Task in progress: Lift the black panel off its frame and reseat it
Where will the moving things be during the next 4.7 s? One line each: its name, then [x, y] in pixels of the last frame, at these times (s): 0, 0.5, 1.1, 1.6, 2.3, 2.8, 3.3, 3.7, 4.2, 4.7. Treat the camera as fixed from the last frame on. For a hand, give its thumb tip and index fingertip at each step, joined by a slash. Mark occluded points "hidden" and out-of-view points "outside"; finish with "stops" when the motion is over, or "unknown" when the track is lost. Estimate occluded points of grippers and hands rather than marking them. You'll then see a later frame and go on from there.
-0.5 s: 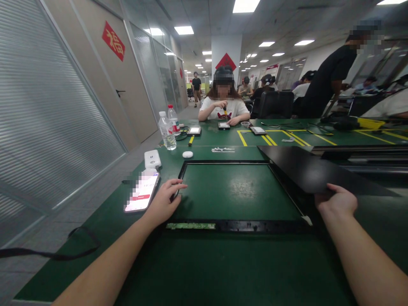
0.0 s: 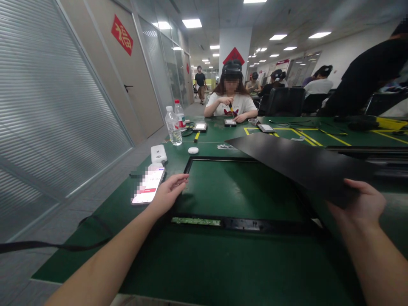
flat black panel: [306, 167] [255, 178] [223, 180] [221, 182] [226, 185] [231, 187] [232, 185] stops
left hand: [187, 182]/[189, 177] [167, 169]/[183, 169] [159, 174]/[167, 165] [164, 175]/[172, 164] [178, 180]/[180, 172] [184, 186]/[182, 176] [189, 186]/[186, 176] [188, 186]/[185, 177] [187, 188]/[185, 176] [185, 188]/[186, 176]
right hand: [338, 180]/[343, 172] [322, 183]/[322, 182] [293, 187]/[285, 180] [293, 180]/[297, 173] [301, 180]/[298, 178] [302, 181]/[299, 181] [298, 182]/[296, 182] [296, 183]/[296, 182] [289, 180]/[289, 184] [294, 184]/[293, 185]

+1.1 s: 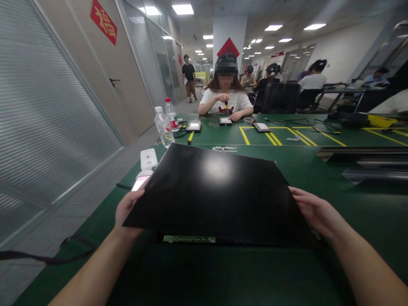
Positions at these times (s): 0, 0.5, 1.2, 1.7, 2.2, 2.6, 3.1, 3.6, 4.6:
flat black panel: [219, 191] [217, 192] [222, 194] [227, 196] [228, 194] [229, 193] [226, 194] stops
left hand: [147, 189]/[157, 177] [154, 188]/[162, 174] [170, 192]/[172, 180] [177, 199]/[175, 184] [182, 199]/[180, 184] [181, 199]/[178, 185] [180, 200]/[178, 185] [178, 200]/[179, 185] [174, 198]/[175, 184]
right hand: [291, 197]/[282, 188] [290, 188]/[293, 178] [298, 187]/[295, 183] [300, 188]/[296, 186] [296, 189]/[293, 187] [293, 190]/[292, 187] [285, 186]/[286, 189] [291, 190]/[290, 191] [289, 190]/[289, 192]

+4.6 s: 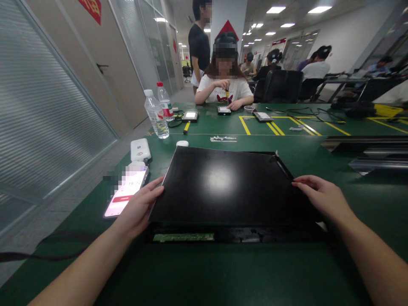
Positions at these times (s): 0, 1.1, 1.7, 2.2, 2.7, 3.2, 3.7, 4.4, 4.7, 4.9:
left hand: [168, 191]/[169, 176] [172, 192]/[173, 177] [171, 193]/[174, 177] [169, 194]/[171, 177] [170, 194]/[171, 177] [170, 193]/[168, 177] [170, 191]/[169, 178] [173, 197]/[172, 187] stops

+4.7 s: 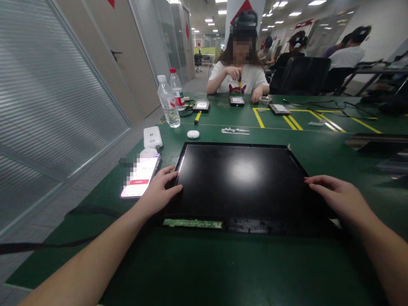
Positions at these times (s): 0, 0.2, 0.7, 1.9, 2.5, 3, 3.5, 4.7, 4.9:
left hand: [183, 185]/[182, 175] [182, 184]/[181, 173] [183, 186]/[183, 175] [183, 213]/[196, 198] [183, 213]/[195, 190] [185, 208]/[194, 190] [175, 182]/[181, 173] [175, 182]/[182, 177] [175, 182]/[183, 176]
right hand: [310, 183]/[306, 183] [309, 184]/[305, 183] [308, 186]/[304, 184] [314, 186]/[308, 185] [313, 190]/[305, 186] [315, 190]/[305, 184] stops

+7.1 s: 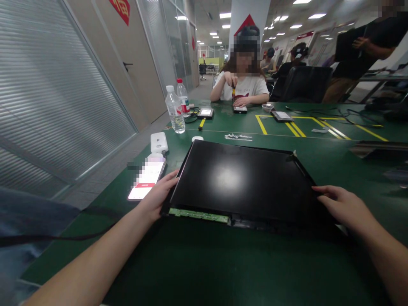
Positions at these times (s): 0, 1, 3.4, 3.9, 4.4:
flat black panel: [242, 178] [242, 178] hidden hidden [345, 172]
left hand: [186, 180]/[183, 169] [192, 184]/[193, 168] [199, 208]/[203, 190] [198, 218]/[207, 197] [198, 234]/[212, 210]

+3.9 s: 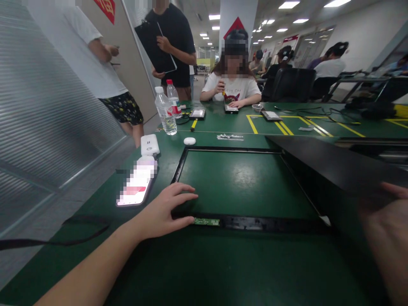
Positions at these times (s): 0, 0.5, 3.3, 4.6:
flat black panel: hidden [328, 167] [225, 178] [230, 177]
left hand: [192, 219]/[200, 198] [192, 236]/[205, 211] [141, 173]/[156, 157] [172, 181]/[180, 165]

